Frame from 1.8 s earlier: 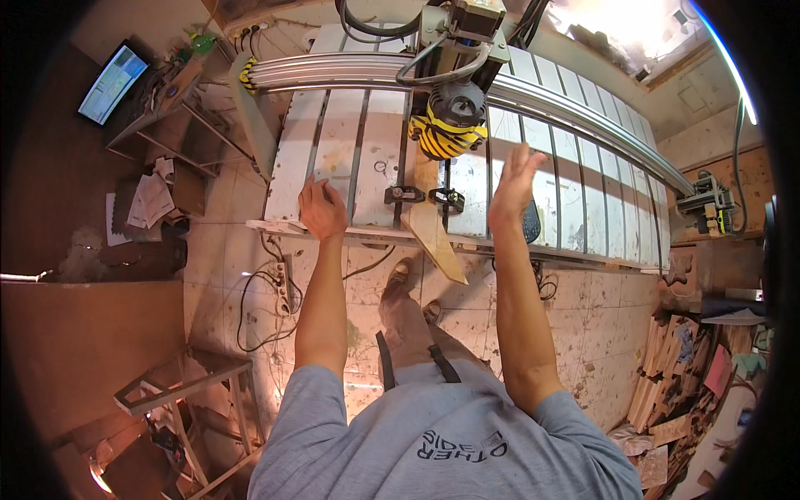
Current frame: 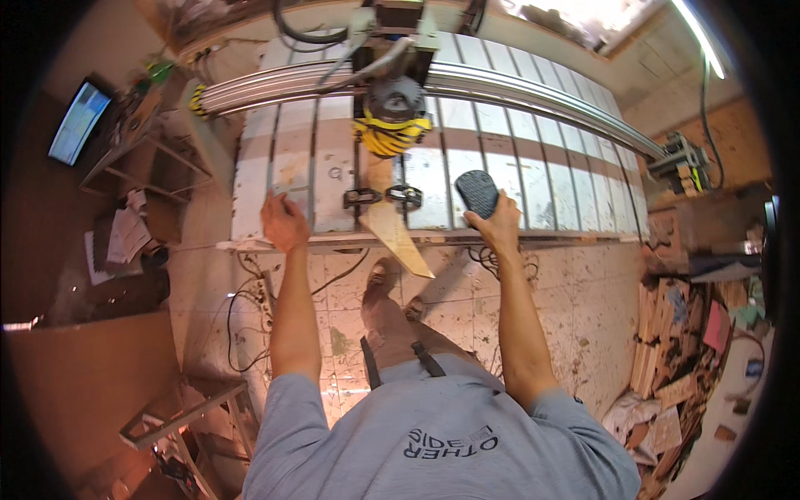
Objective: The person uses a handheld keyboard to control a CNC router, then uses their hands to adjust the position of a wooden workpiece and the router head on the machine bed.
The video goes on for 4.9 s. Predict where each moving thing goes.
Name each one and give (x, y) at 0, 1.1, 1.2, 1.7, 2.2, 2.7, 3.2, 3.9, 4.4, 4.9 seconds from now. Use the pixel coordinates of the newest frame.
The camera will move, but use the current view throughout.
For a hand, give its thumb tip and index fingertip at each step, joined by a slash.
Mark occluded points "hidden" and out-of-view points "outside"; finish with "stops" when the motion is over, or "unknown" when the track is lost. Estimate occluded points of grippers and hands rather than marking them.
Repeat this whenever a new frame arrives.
black mini wireless keyboard: (478, 194) (399, 364) (392, 371) (394, 386) (390, 384) (390, 385) (396, 388) (405, 385) (411, 387) (420, 377)
left hand: (287, 201)/(283, 195) (351, 332)/(378, 327) (343, 339)/(371, 335) (340, 351)/(376, 351) (341, 356)/(372, 352) (341, 357)/(375, 353) (345, 361)/(378, 357) (364, 369)/(385, 359) (371, 367)/(392, 356) (353, 354)/(377, 340)
right hand: (470, 214)/(504, 191) (413, 372)/(426, 314) (420, 370)/(424, 318) (437, 379)/(420, 339) (431, 376)/(417, 341) (434, 375)/(417, 341) (440, 356)/(424, 341) (443, 337)/(433, 332) (448, 339)/(444, 346) (453, 341)/(448, 344)

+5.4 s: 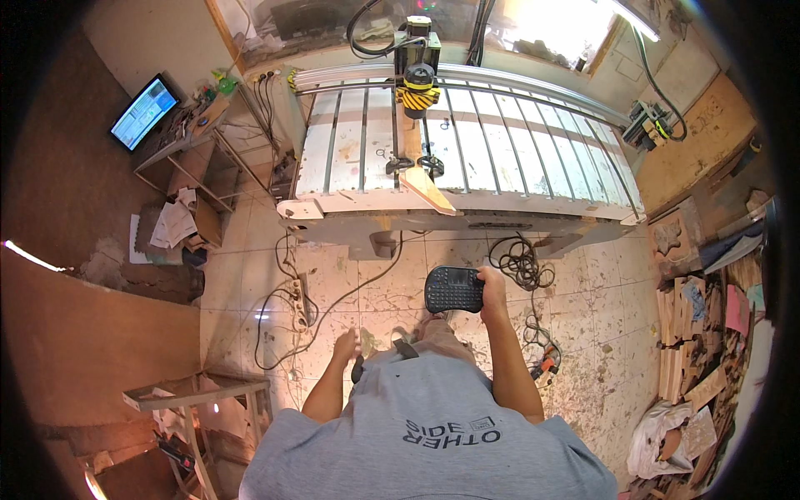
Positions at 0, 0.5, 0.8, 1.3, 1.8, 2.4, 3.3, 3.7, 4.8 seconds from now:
black mini wireless keyboard: (455, 290) (471, 290) (491, 262) (487, 196) (484, 176) (482, 174) (484, 174) (489, 177) (493, 170)
left hand: (352, 328)/(357, 337) (342, 329)/(347, 338) (343, 233)/(342, 235) (340, 175)/(338, 175) (340, 178)/(339, 179) (339, 178)/(338, 178) (343, 179)/(342, 176) (344, 179)/(344, 176) (349, 182)/(349, 183)
right hand: (480, 273)/(476, 279) (498, 276)/(495, 282) (514, 255)/(508, 256) (511, 199)/(508, 201) (509, 179)/(503, 183) (506, 177)/(502, 179) (513, 174)/(508, 176) (518, 176)/(512, 180) (521, 158)/(521, 168)

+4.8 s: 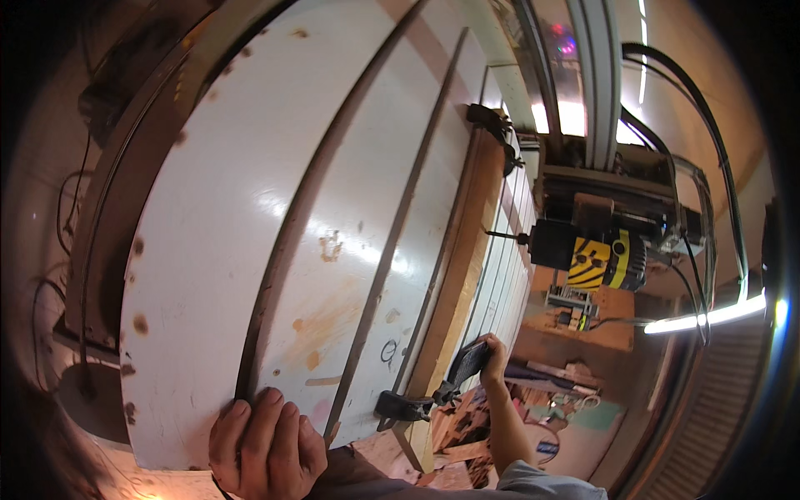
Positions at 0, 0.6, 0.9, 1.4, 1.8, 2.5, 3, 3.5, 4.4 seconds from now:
black mini wireless keyboard: (469, 362) (470, 362) (490, 382) (490, 382) (490, 382) (459, 356) (469, 360) stops
left hand: (290, 422)/(282, 414) (269, 408)/(263, 398) (264, 395)/(264, 387) (251, 386)/(250, 379) (249, 385)/(248, 376) (448, 397)/(467, 368) (433, 370)/(460, 328) (438, 359)/(461, 331) (436, 357)/(459, 329)
right hand: (491, 341)/(478, 343) (485, 346)/(475, 342) (491, 312)/(492, 299) (492, 235)/(497, 213) (490, 227)/(495, 208) (467, 341)/(463, 329) (462, 327)/(452, 323) stops

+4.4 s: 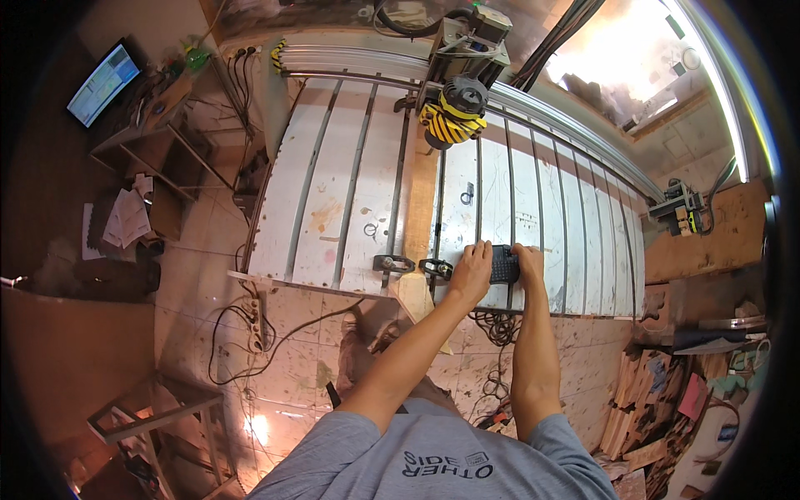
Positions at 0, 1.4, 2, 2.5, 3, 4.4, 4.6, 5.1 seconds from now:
right hand: (514, 248)/(513, 253) (526, 250)/(523, 256) (527, 264)/(525, 256) (529, 261)/(523, 257) (521, 249)/(519, 256) stops

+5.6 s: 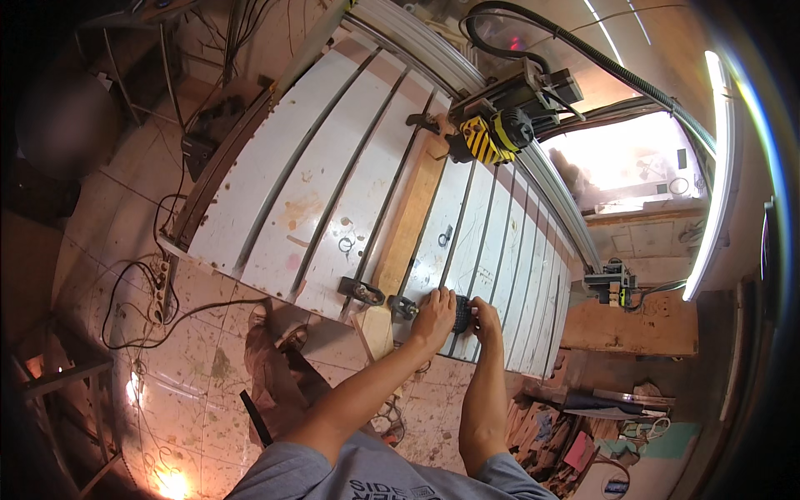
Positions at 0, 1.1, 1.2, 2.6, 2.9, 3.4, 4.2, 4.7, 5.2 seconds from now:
left hand: (445, 311)/(449, 291) (440, 315)/(448, 292) (439, 316)/(447, 292) (418, 158)/(408, 149) (417, 164)/(405, 152) (423, 117)/(421, 108) (425, 119)/(425, 114) (429, 129)/(414, 120) (425, 126)/(416, 120)
right hand: (472, 301)/(470, 306) (472, 303)/(466, 305) (471, 302)/(465, 305) (474, 322)/(463, 326) (473, 321)/(464, 325) (476, 196)/(479, 196) (458, 156)/(461, 147) (454, 151)/(459, 145) (449, 148)/(453, 150)

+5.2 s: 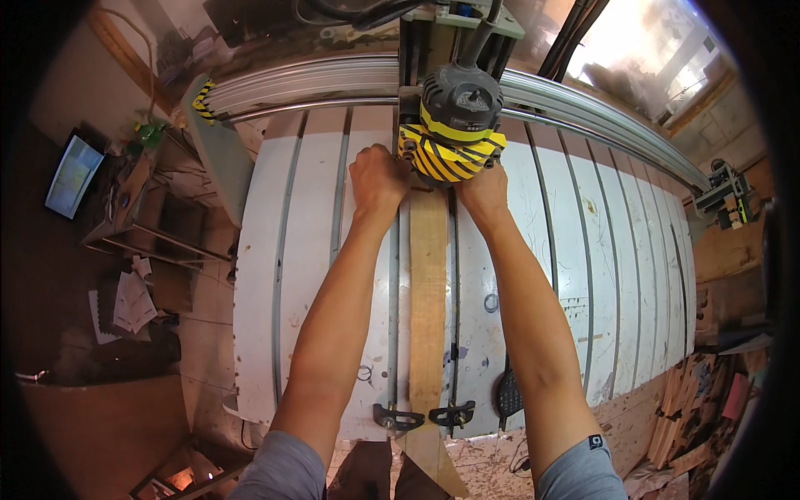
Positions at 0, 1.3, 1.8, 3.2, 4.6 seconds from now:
left hand: (401, 163)/(387, 163) (387, 169)/(387, 155) (381, 171)/(384, 150) (392, 160)/(387, 152) (406, 405)/(377, 409)
right hand: (453, 164)/(461, 161) (476, 163)/(468, 162) (463, 162)/(453, 163) (453, 157)/(461, 157) (472, 403)/(463, 393)

